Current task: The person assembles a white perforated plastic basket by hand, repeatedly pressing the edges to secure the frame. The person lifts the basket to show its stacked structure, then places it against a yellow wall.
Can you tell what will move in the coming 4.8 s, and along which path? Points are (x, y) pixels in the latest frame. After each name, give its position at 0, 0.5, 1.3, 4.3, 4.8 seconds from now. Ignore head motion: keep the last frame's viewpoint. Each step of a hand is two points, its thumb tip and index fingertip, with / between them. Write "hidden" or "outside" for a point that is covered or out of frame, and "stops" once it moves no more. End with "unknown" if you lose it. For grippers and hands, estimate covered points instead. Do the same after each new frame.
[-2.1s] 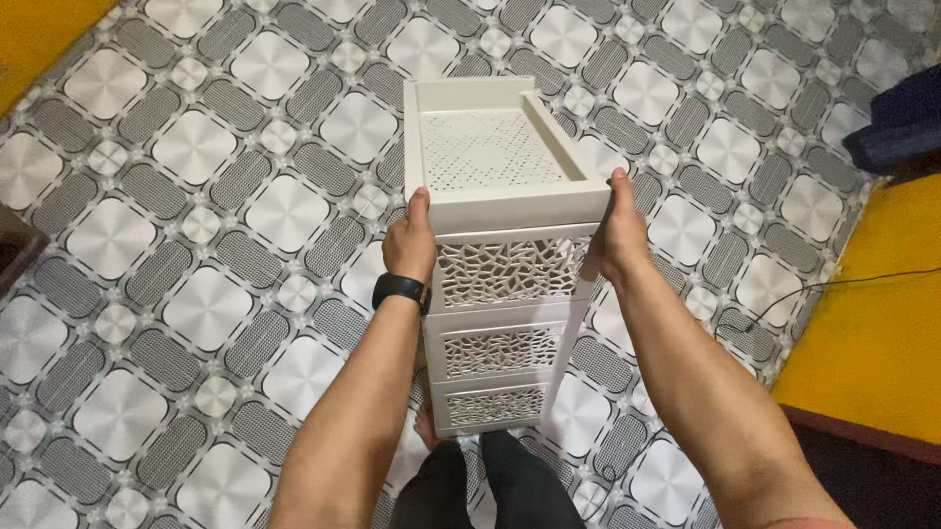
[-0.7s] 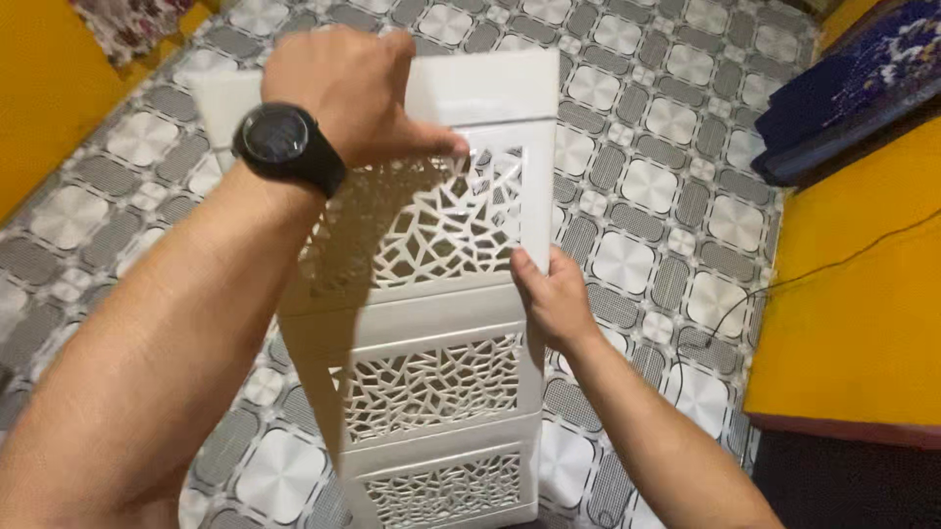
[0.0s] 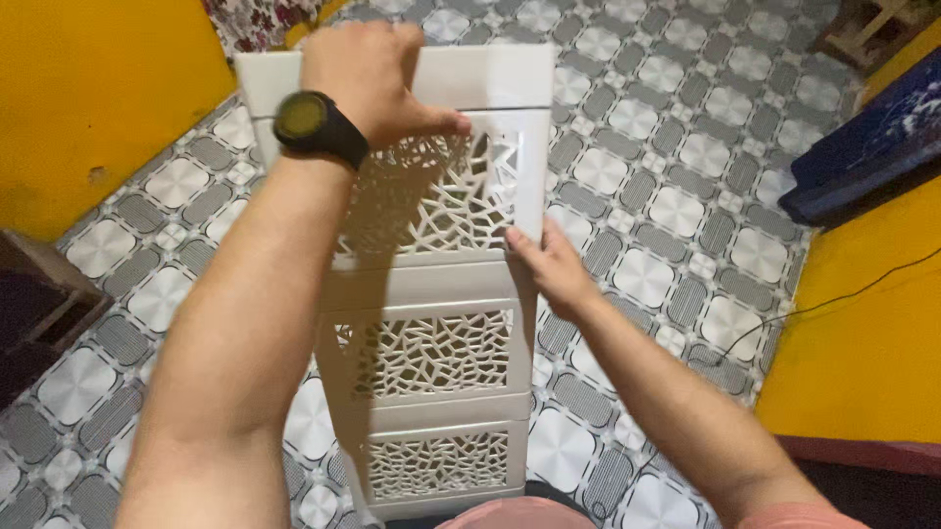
white perforated plastic stacked basket rack: (419, 287) (426, 289) (458, 261) (354, 273) (357, 276)
left hand: (465, 132)/(402, 67) (468, 126)/(420, 44) (273, 19)/(305, 3) unknown
right hand: (513, 228)/(512, 220) (513, 44)/(519, 64) (397, 109)/(433, 43) (459, 310)/(454, 313) (486, 133)/(458, 134)

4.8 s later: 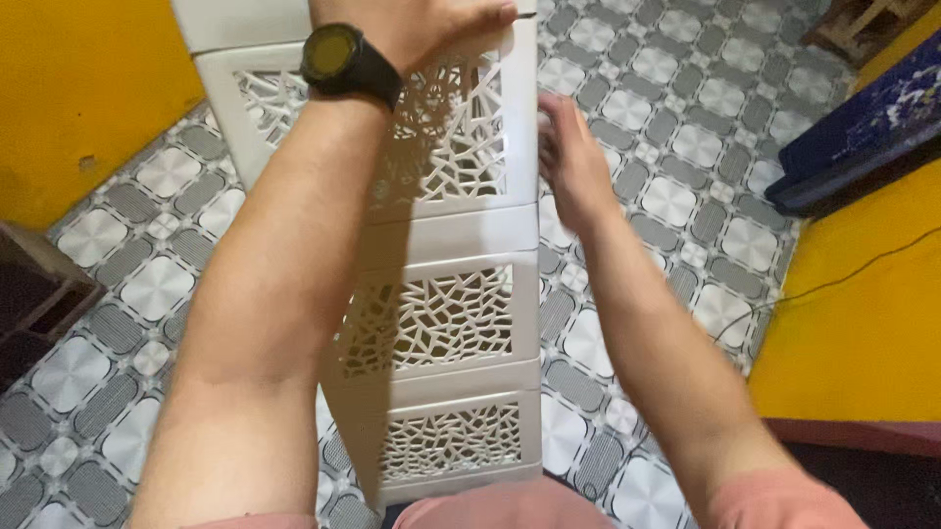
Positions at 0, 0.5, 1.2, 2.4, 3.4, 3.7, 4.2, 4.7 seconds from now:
white perforated plastic stacked basket rack: (412, 250) (447, 238) (481, 268) (471, 327) (493, 324) (489, 335) (482, 335) (467, 341)
right hand: (565, 108)/(530, 109) (574, 85)/(535, 90) (611, 160)/(576, 167) (580, 394)/(549, 386) (583, 419)/(589, 407) (508, 402)/(504, 416) (465, 401)/(473, 421) (460, 403)/(466, 425)

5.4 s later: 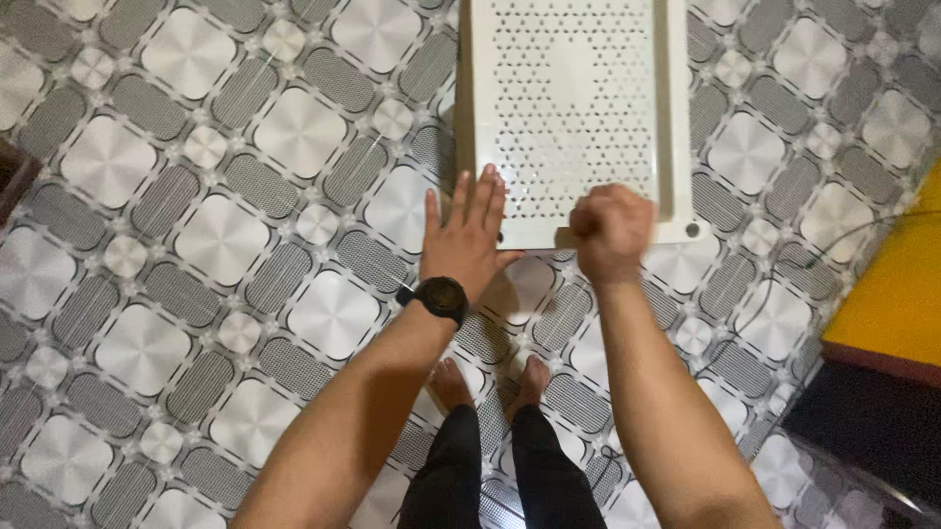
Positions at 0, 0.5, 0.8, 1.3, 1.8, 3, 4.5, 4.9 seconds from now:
white perforated plastic stacked basket rack: (570, 110) (570, 110) (570, 110) (570, 110) (533, 115) (525, 133) (593, 139) (612, 138)
left hand: (520, 258)/(496, 180) (504, 256)/(479, 179) (501, 251)/(470, 172) (484, 257)/(473, 177) (589, 228)/(591, 216) (559, 281)/(561, 267) (469, 243)/(486, 217) (567, 255)/(585, 224)
right hand: (596, 203)/(602, 229) (686, 205)/(671, 224) (695, 178)/(670, 190) (665, 171)/(667, 170) (629, 236)/(610, 228) (565, 250)/(545, 261) (604, 229)/(624, 209) (698, 184)/(712, 182)

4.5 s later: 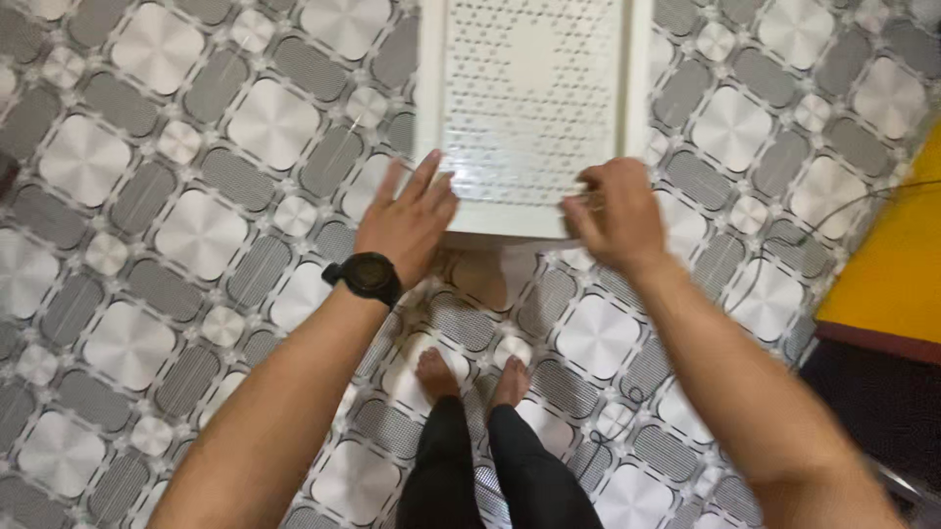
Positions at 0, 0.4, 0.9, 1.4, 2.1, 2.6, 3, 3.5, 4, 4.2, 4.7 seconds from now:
white perforated plastic stacked basket rack: (532, 106) (562, 103) (569, 110) (556, 105) (540, 113) (528, 124) (528, 113) (467, 113) (467, 125) (466, 126) (454, 123)
left hand: (431, 227)/(449, 200) (535, 236)/(551, 202) (544, 264)/(547, 206) (549, 242)/(547, 222) (504, 259)/(504, 238) (529, 274)/(511, 250) (523, 284)/(516, 244) (470, 265)/(478, 211) (554, 250)/(531, 236) (549, 264)/(527, 244) (321, 241)/(338, 237)
right hand: (569, 206)/(588, 184) (659, 153)/(674, 150) (568, 209)/(561, 229) (587, 203)/(629, 160) (544, 258)/(510, 249) (527, 254)/(507, 237) (508, 238)/(466, 224) (556, 228)/(513, 235) (531, 259)/(514, 250) (531, 246)/(505, 237) (590, 278)/(555, 281)

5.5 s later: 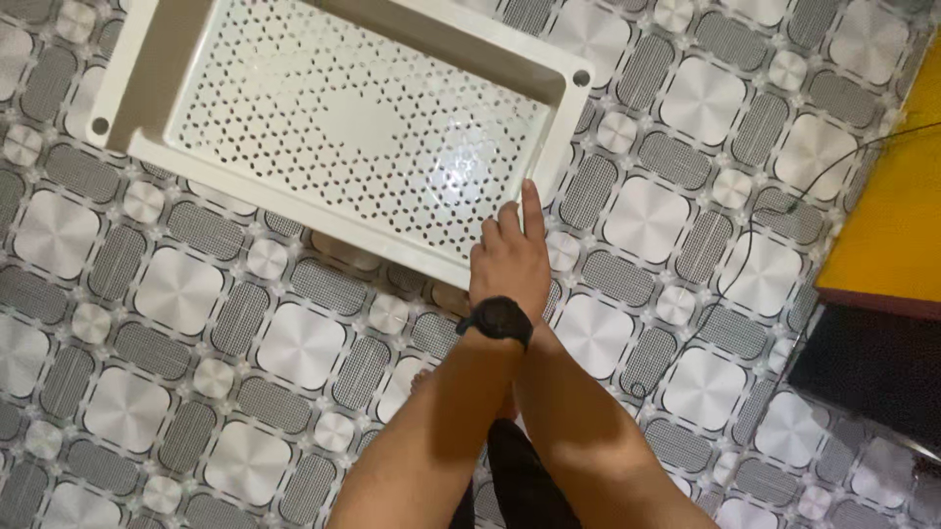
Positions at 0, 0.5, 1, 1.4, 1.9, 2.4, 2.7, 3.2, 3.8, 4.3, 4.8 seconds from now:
white perforated plastic stacked basket rack: (353, 125) (354, 124) (354, 132) (361, 144) (372, 153) (386, 154) (392, 157) (384, 153) (319, 175) (314, 183) (303, 152)
left hand: (524, 242)/(518, 180) (497, 281)/(509, 218) (514, 284)/(519, 225) (530, 258)/(524, 251) (540, 266)/(539, 253) (550, 269)/(546, 255) (560, 269)/(551, 256) (469, 311)/(463, 225) (323, 298)/(322, 235) (533, 267)/(498, 212) (456, 313)/(454, 254)
right hand: (517, 257)/(477, 244) (496, 273)/(462, 262) (511, 234)/(500, 233) (501, 237)/(494, 222) (537, 245)/(548, 220) (516, 233)/(516, 207) (539, 239)/(542, 218) (472, 290)/(447, 275) (519, 243)/(494, 243) (523, 276)/(489, 261) (545, 236)/(538, 233)

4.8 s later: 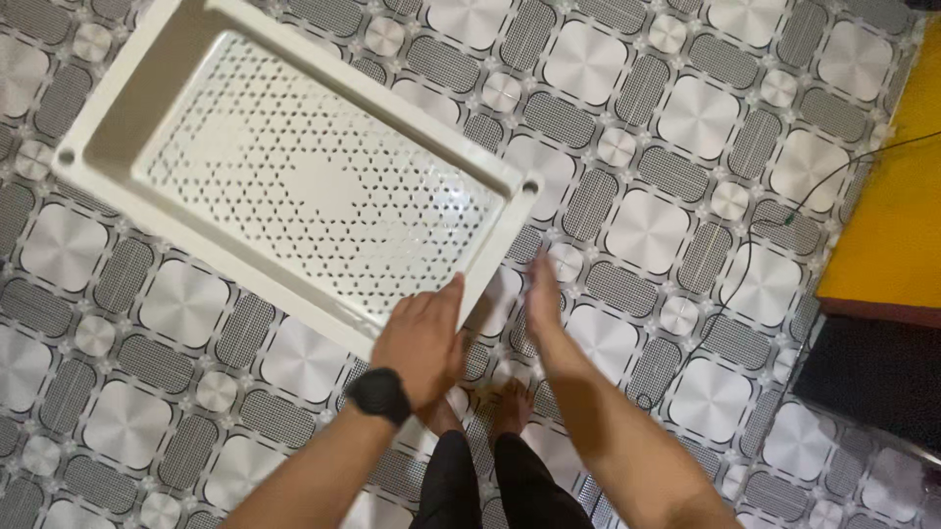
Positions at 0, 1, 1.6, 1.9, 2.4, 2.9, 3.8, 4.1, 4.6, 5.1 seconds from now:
white perforated plastic stacked basket rack: (301, 176) (327, 191) (305, 189) (321, 196) (352, 160) (381, 151) (354, 166) (352, 169) (374, 164) (497, 145)
left hand: (453, 331)/(451, 272) (517, 302)/(506, 266) (499, 302)/(512, 268) (509, 307)/(517, 275) (484, 307)/(462, 254) (529, 326)/(502, 286) (537, 324)/(512, 296) (537, 323)/(516, 299) (581, 287)/(541, 228) (431, 336)/(422, 293)
right hand: (544, 252)/(538, 248) (519, 256)/(505, 257) (489, 267)/(476, 264) (489, 271)/(475, 266) (548, 212)/(540, 208) (522, 276)/(498, 264) (543, 297)/(502, 275) (538, 297)/(497, 276) (572, 257)/(533, 242) (574, 260)/(543, 258)

